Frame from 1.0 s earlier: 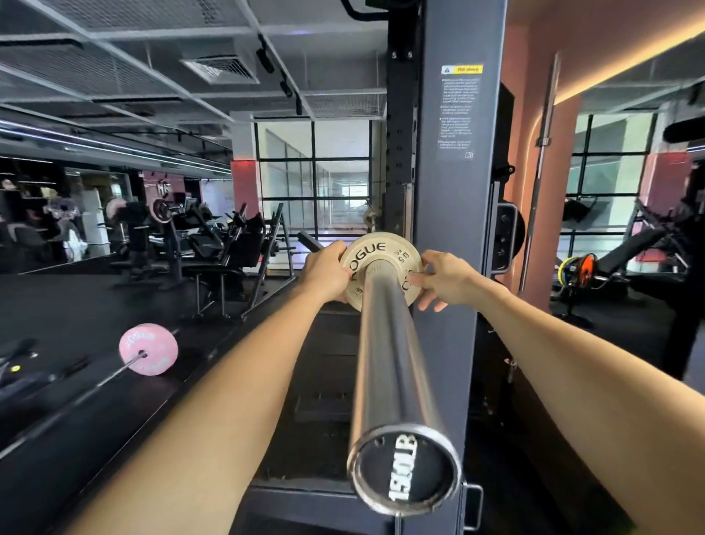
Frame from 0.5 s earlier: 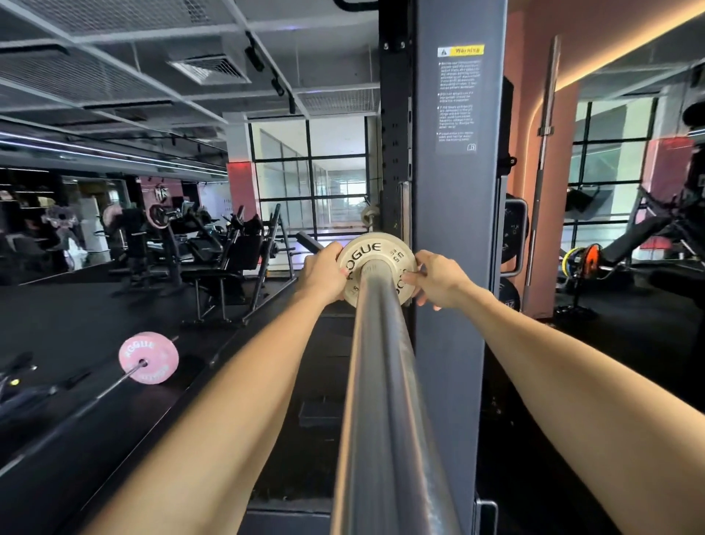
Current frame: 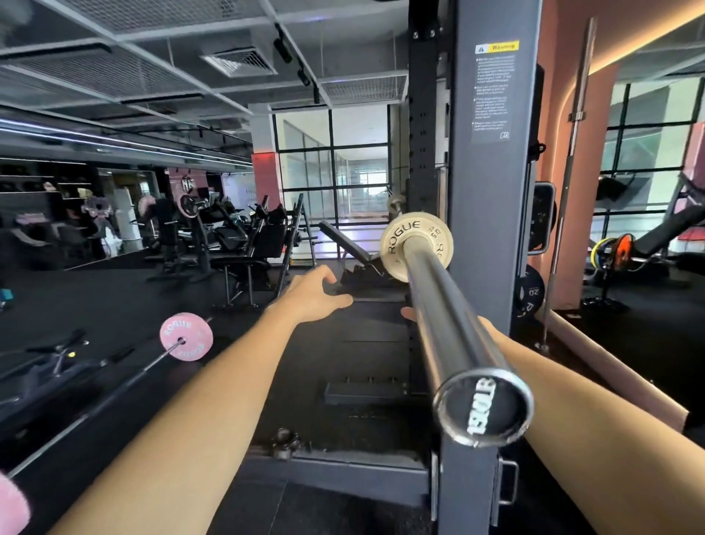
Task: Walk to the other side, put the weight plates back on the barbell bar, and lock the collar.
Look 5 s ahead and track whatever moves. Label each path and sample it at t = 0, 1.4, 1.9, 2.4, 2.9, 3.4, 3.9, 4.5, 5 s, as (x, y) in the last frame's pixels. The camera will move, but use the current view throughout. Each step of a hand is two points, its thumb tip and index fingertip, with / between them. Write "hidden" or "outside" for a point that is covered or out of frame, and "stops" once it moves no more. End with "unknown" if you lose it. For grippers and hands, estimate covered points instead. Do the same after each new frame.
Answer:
black barbell collar: (284, 443) (289, 445) (283, 448) (239, 446) (215, 412) (361, 468) (480, 462) (455, 335) (434, 278)
left hand: (351, 299)/(333, 285) (276, 453)/(278, 435) (268, 457)/(271, 448) (213, 472)/(221, 455) (176, 409)/(186, 414) (318, 434)/(335, 447) (439, 395)/(453, 426) (438, 298)/(437, 332) (413, 254)/(425, 286)
right hand: (409, 310)/(414, 304) (302, 449)/(306, 439) (298, 436)/(301, 437) (259, 444)/(270, 452) (246, 405)/(256, 398) (436, 476)/(431, 498) (632, 463)/(586, 504) (520, 304)/(517, 336) (468, 261)/(463, 278)

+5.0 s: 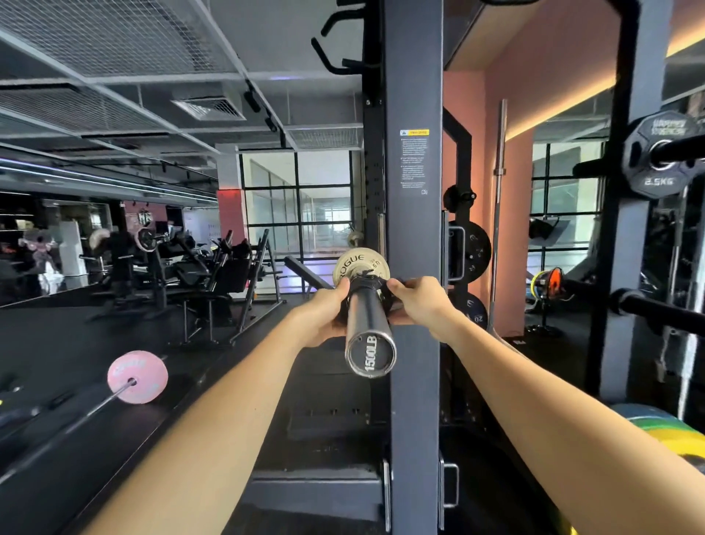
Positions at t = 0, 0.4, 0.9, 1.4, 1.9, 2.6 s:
black barbell collar: (367, 295) (363, 279) (362, 276) stops
left hand: (349, 276)/(360, 300) (350, 264)/(355, 279) (348, 260)/(350, 275) (353, 258)/(349, 272) (364, 250)/(371, 267) (358, 251)/(362, 267)
right hand: (388, 281)/(387, 294) (381, 269)/(383, 282) (380, 264)/(381, 277) (380, 263)/(362, 259) (378, 264)/(360, 251) (380, 266)/(376, 268)

